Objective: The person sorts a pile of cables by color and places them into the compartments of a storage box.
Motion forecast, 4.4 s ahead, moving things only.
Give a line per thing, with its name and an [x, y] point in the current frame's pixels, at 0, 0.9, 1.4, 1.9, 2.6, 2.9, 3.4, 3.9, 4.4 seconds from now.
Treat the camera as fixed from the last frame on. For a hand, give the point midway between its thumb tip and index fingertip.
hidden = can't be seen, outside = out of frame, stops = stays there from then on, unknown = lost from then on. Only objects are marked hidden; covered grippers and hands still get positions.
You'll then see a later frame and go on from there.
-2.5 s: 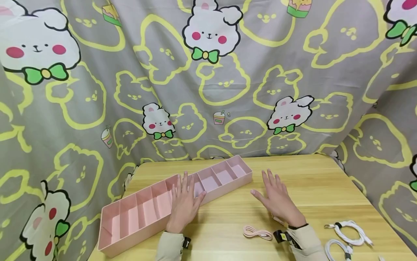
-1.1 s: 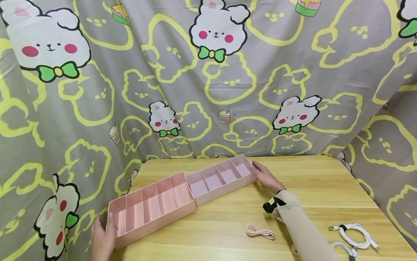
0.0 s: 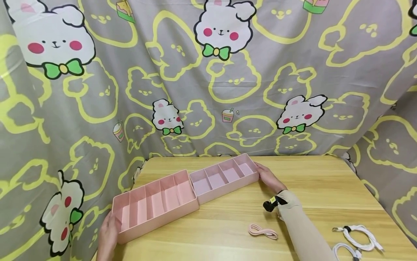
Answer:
pink five-compartment storage box: [155, 206] [161, 202] [166, 199] [172, 197] [181, 191] [185, 190] [190, 187] [195, 185] [201, 183]
lilac four-compartment storage box: [224, 178] [230, 178] [235, 178] [241, 178] [251, 178] [255, 179] [260, 180] [266, 180] [273, 182]
left hand: [107, 214] [116, 209] [123, 204] [131, 199] [140, 191] [145, 187] [151, 184] [158, 180] [164, 177]
right hand: [256, 165] [261, 166] [266, 166] [273, 167] [285, 169] [290, 170] [298, 173] [305, 174] [313, 176]

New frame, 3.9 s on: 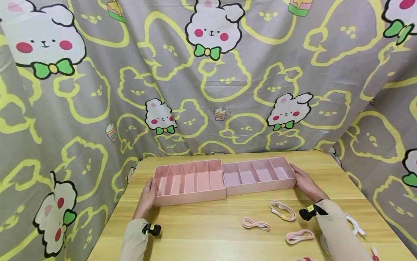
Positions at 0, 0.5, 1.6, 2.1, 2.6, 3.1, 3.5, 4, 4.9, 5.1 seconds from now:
pink five-compartment storage box: [190, 183] [195, 181] [200, 180] stops
lilac four-compartment storage box: [258, 175] [264, 176] [271, 178] stops
left hand: [152, 179] [158, 176] [164, 173] [164, 172] [166, 174] [170, 181] stops
right hand: [294, 169] [301, 170] [309, 174] stops

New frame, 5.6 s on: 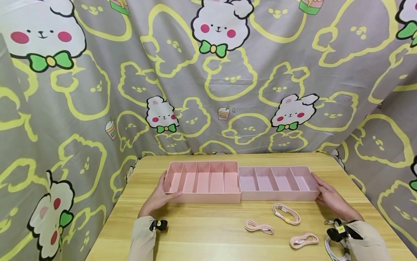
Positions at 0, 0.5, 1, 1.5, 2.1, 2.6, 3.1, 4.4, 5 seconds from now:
right hand: [318, 180] [318, 180] [318, 179] [322, 178] [321, 176] [309, 185] [298, 195] [288, 212] [290, 219]

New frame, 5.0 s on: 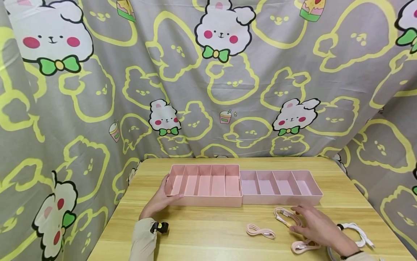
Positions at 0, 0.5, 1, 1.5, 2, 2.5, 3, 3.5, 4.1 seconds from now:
right hand: [292, 223] [293, 224] [292, 225] [292, 224] [290, 223] [291, 224] [294, 227] [284, 220] [286, 223]

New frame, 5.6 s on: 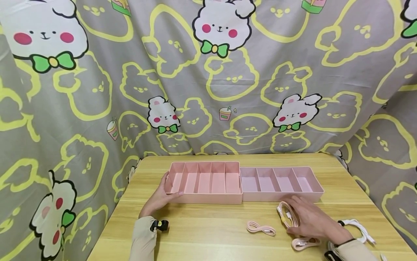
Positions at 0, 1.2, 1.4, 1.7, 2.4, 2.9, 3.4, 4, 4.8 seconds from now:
coiled pink cable with yellow tie: [287, 215] [288, 208] [287, 207] [285, 205] [282, 201] [279, 198] [276, 196] [274, 194] [270, 191]
right hand: [285, 217] [287, 211] [286, 209] [284, 208] [281, 203] [278, 199] [275, 197] [273, 196] [269, 193]

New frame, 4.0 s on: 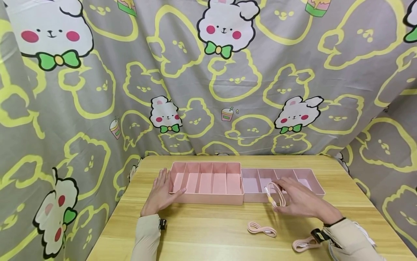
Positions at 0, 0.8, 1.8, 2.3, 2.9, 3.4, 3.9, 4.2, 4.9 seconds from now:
coiled pink cable with yellow tie: [276, 195] [272, 192] [262, 182] [257, 180] [249, 175] [245, 175] [242, 174] [241, 174] [238, 174]
right hand: [275, 197] [271, 194] [261, 183] [256, 181] [249, 177] [244, 176] [241, 175] [239, 175] [237, 176]

